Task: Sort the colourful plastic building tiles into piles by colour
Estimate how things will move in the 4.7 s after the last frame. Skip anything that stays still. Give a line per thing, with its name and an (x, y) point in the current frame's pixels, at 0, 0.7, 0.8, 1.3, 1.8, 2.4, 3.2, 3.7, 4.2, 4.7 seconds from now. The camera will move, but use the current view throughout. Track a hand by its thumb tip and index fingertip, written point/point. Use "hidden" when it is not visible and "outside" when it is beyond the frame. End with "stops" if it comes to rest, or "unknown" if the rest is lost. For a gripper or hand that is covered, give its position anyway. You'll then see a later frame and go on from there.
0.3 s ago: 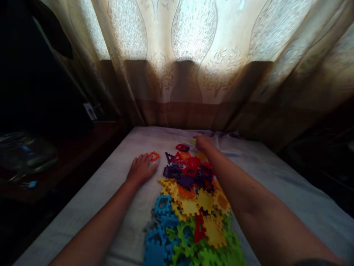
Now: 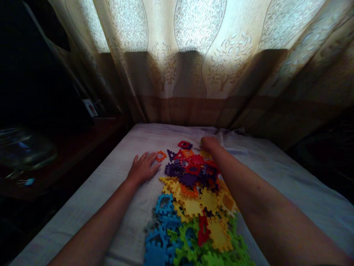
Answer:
heap of colourful plastic tiles: (192, 205) (190, 214) (195, 223) (197, 241) (206, 221) (200, 223) (190, 199) (191, 206) stops
green square frame tile: hidden hidden hidden hidden hidden hidden outside outside (192, 251) (192, 251)
left hand: (160, 164)/(158, 154) (163, 168)/(164, 155) (164, 167)/(163, 156) (157, 229)/(154, 192) (175, 235)/(167, 206) (160, 257)/(152, 223) (132, 184)/(124, 175) outside outside/(148, 235) (126, 250)/(127, 222)
right hand: (202, 146)/(200, 144) (175, 150)/(177, 148) (176, 156)/(179, 154) (221, 202)/(215, 181) (196, 229)/(196, 201) (174, 234)/(173, 204) (247, 203)/(253, 193) (286, 261)/(264, 228) outside outside/(232, 254)

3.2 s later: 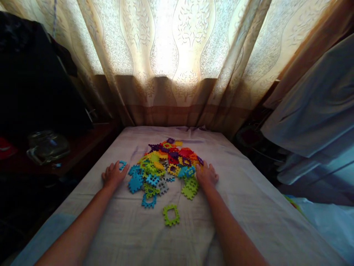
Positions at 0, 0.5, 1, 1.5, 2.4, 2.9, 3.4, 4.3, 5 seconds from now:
green lattice square tile: (190, 190) (190, 190) (190, 190) (186, 192) (220, 186) (219, 186) hidden hidden hidden
solid green square tile: hidden hidden hidden hidden (188, 192) (187, 195) (219, 185) (221, 188) hidden
solid green square tile: hidden (183, 179) (183, 179) (183, 179) (183, 179) (183, 179) (183, 179) (182, 180) (219, 182)
green square frame tile: (171, 215) (172, 214) (165, 190) stops
left hand: (128, 165)/(120, 162) (173, 230)/(172, 193) (142, 197)/(140, 184) (128, 191)/(127, 182) (129, 192)/(125, 183) (129, 193)/(127, 185) (132, 192)/(131, 185) (167, 200)/(171, 192) (165, 199)/(165, 186)
right hand: (196, 165)/(201, 161) (204, 181)/(201, 174) (202, 199)/(197, 191) (182, 198)/(185, 188) (203, 184)/(202, 184) (188, 203)/(189, 196) (220, 188)/(223, 185) (184, 189)/(181, 175) (223, 180)/(223, 173)

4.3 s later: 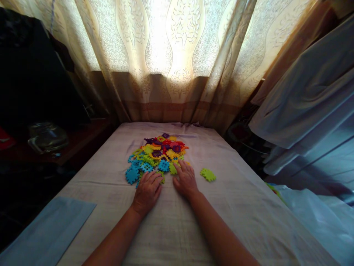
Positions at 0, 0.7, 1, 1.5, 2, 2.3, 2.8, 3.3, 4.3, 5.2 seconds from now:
solid green square tile: (174, 168) (207, 170) (207, 173) (207, 173) hidden hidden hidden hidden hidden hidden
green square frame tile: (160, 177) (159, 179) (160, 181) (166, 185) (210, 173) (206, 172) (206, 174) hidden hidden hidden
green triangle tile: hidden hidden hidden hidden (144, 180) (144, 180) (143, 181) (199, 165) (209, 169) hidden
green square tile: hidden hidden hidden hidden (174, 168) (174, 168) (174, 168) (174, 168) (175, 171) (209, 170)
left hand: (160, 185)/(164, 179) (158, 185)/(158, 174) (159, 185)/(159, 174) (167, 193)/(165, 175) (134, 182)/(134, 177) (125, 181)/(126, 175) (139, 187)/(141, 179) (147, 195)/(150, 185) (173, 177)/(174, 169) (172, 184)/(171, 182)
right hand: (176, 177)/(173, 165) (211, 169)/(212, 163) (215, 170)/(217, 165) (170, 184)/(168, 186) (216, 171)/(217, 168) (204, 170)/(203, 167) (147, 186)/(149, 185) (202, 171)/(204, 171) (191, 177)/(188, 175) (222, 169)/(221, 165)

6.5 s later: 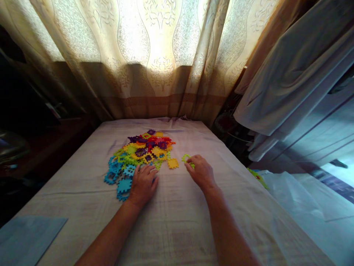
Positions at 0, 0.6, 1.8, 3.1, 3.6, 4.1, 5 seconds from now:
green cut-out tile: hidden hidden hidden hidden hidden (158, 180) (192, 167)
left hand: (156, 177)/(158, 172) (156, 173)/(157, 173) (115, 176)/(117, 171) (118, 168)/(121, 167) (115, 177)/(117, 174) (150, 187)/(154, 177) (130, 193)/(128, 185)
right hand: (187, 164)/(186, 164) (189, 162)/(187, 162) (195, 163)/(195, 159) (170, 170)/(168, 170) (167, 174)/(164, 173) (162, 179)/(162, 172) (193, 165)/(191, 159)

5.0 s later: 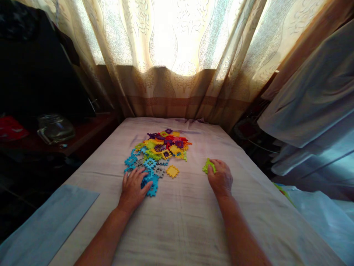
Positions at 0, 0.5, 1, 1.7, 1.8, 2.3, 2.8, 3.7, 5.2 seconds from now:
blue square frame tile: (145, 178) (152, 175) (187, 179) (193, 181) (193, 181) hidden hidden hidden hidden
blue lattice square tile: (152, 187) (152, 187) (153, 186) (152, 186) (153, 186) (178, 180) (193, 182) (193, 181) hidden
solid blue square tile: (144, 176) (144, 176) (144, 176) (144, 176) (144, 176) (144, 176) (151, 181) (162, 185) (194, 182)
left hand: (149, 182)/(148, 175) (149, 178)/(152, 171) (155, 183)/(156, 178) (152, 195)/(152, 180) (154, 194)/(155, 180) (157, 190)/(156, 174) (153, 186)/(149, 174) (160, 192)/(162, 177) (150, 182)/(153, 172)
right hand: (210, 165)/(208, 160) (171, 181)/(168, 168) (188, 177)/(187, 177) (178, 178)/(175, 177) (171, 184)/(166, 179) (182, 177)/(178, 176) (198, 177)/(194, 177) (168, 187)/(164, 185) (171, 178)/(172, 171)

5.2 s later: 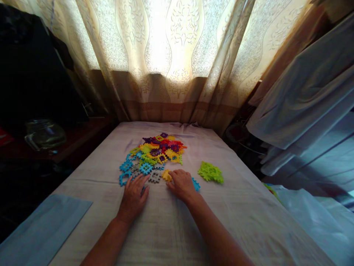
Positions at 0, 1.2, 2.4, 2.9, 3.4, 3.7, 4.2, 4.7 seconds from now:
solid yellow square tile: (166, 175) hidden (168, 167) stops
green triangle tile: hidden hidden hidden (178, 160) (178, 160) (178, 160) (197, 162) (203, 165)
left hand: (146, 187)/(149, 177) (139, 181)/(140, 172) stops
right hand: (167, 182)/(168, 176) (157, 166)/(157, 164) (176, 162)/(175, 167) (210, 166)/(210, 173) (194, 161)/(193, 162) (181, 163)/(183, 163) (199, 164)/(200, 165) (214, 168)/(214, 167)

